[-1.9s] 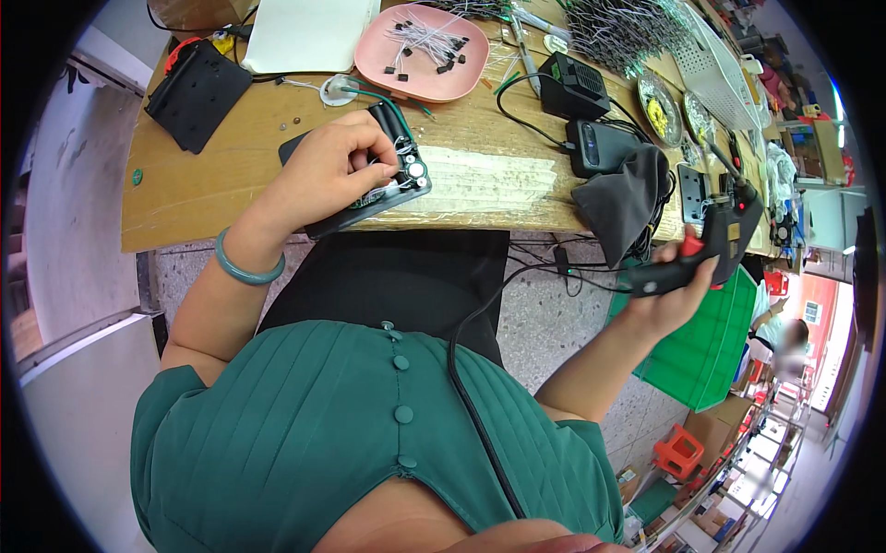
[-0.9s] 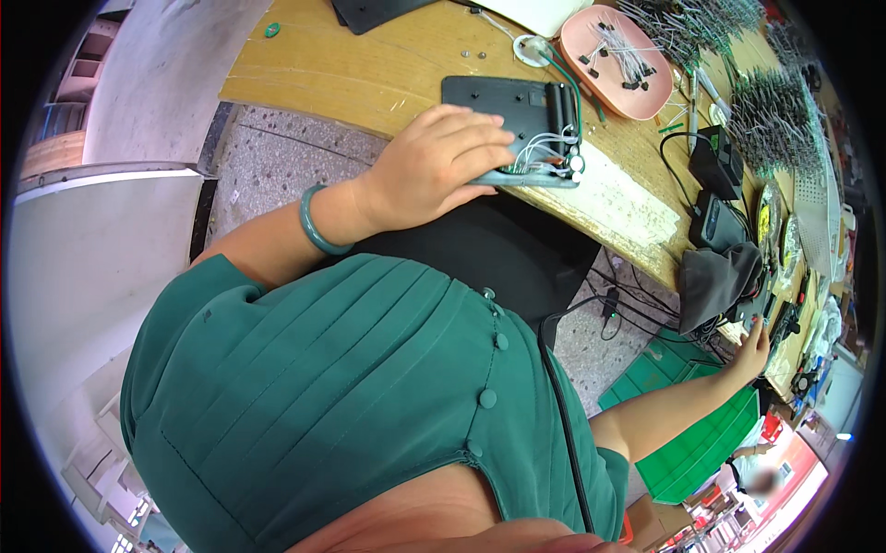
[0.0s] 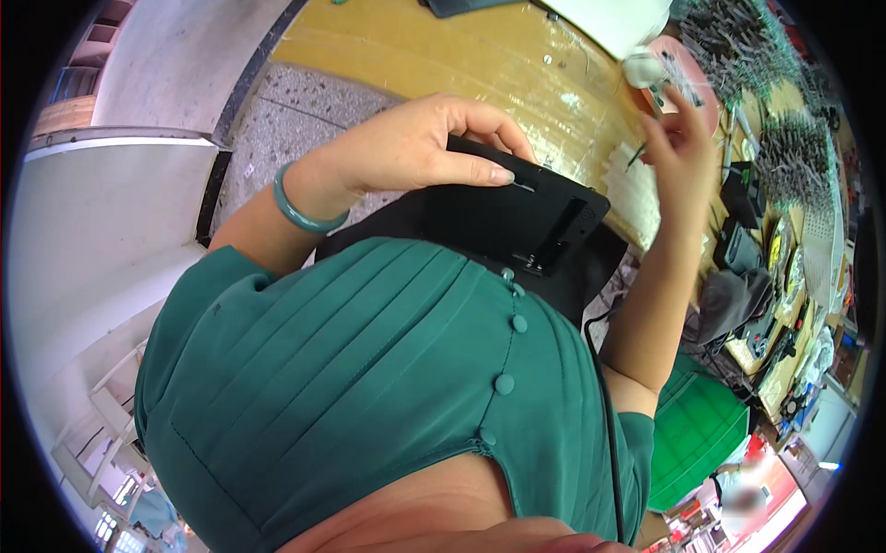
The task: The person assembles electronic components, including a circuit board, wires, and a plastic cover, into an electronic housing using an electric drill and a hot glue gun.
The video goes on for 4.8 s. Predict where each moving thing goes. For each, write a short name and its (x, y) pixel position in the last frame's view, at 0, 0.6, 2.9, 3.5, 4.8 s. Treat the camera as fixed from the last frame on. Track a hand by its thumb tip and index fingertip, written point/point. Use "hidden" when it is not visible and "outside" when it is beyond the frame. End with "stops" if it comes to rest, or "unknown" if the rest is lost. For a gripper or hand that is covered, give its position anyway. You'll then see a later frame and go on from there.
black electronic housing with circuit board: (509, 210) (510, 228) (547, 262) (548, 262) (593, 260)
white round connector with green wires: (644, 71) (610, 364) (614, 387) (620, 385) (611, 417)
left hand: (503, 169)/(527, 151) (519, 191)/(533, 172) (550, 227)/(565, 209) (546, 244)/(568, 223) (573, 257)/(619, 210)
right hand: (646, 125)/(659, 99) (583, 278)/(601, 286) (598, 273)/(629, 292) (594, 258)/(615, 276) (621, 287)/(637, 329)

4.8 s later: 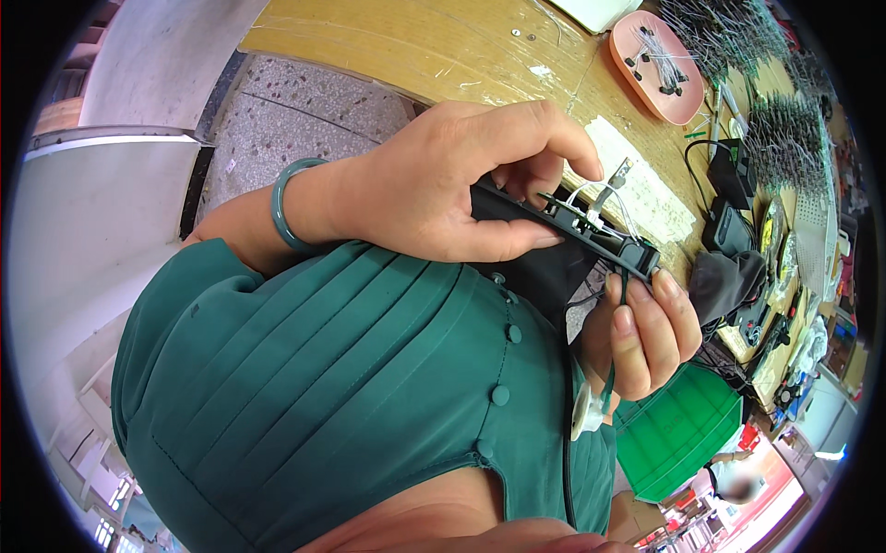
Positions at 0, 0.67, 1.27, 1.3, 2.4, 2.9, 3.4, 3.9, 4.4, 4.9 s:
black electronic housing with circuit board: (565, 235) (566, 237) (566, 233) (566, 232) (575, 232) (565, 235) (553, 259) (551, 251) (545, 258) (545, 263)
white round connector with green wires: (588, 409) (591, 411) (590, 405) (590, 404) (628, 401) (645, 388) (608, 403) (617, 406) (621, 398) (604, 409)
left hand: (543, 232)/(590, 176) (556, 243)/(602, 178) (546, 229)/(596, 189) (545, 228)/(595, 189) (551, 229)/(595, 177) (561, 216)/(582, 183) (559, 241)/(581, 209) (561, 222)/(571, 201) (555, 244)/(569, 218) (545, 244)/(567, 215)
right hand: (599, 266)/(617, 311) (600, 270)/(617, 316) (600, 264)/(615, 308) (599, 264)/(614, 308) (617, 257)/(655, 302) (645, 248)/(669, 272) (641, 273)/(661, 309) (609, 274)/(643, 304) (591, 254)/(618, 275) (599, 264)/(624, 294)

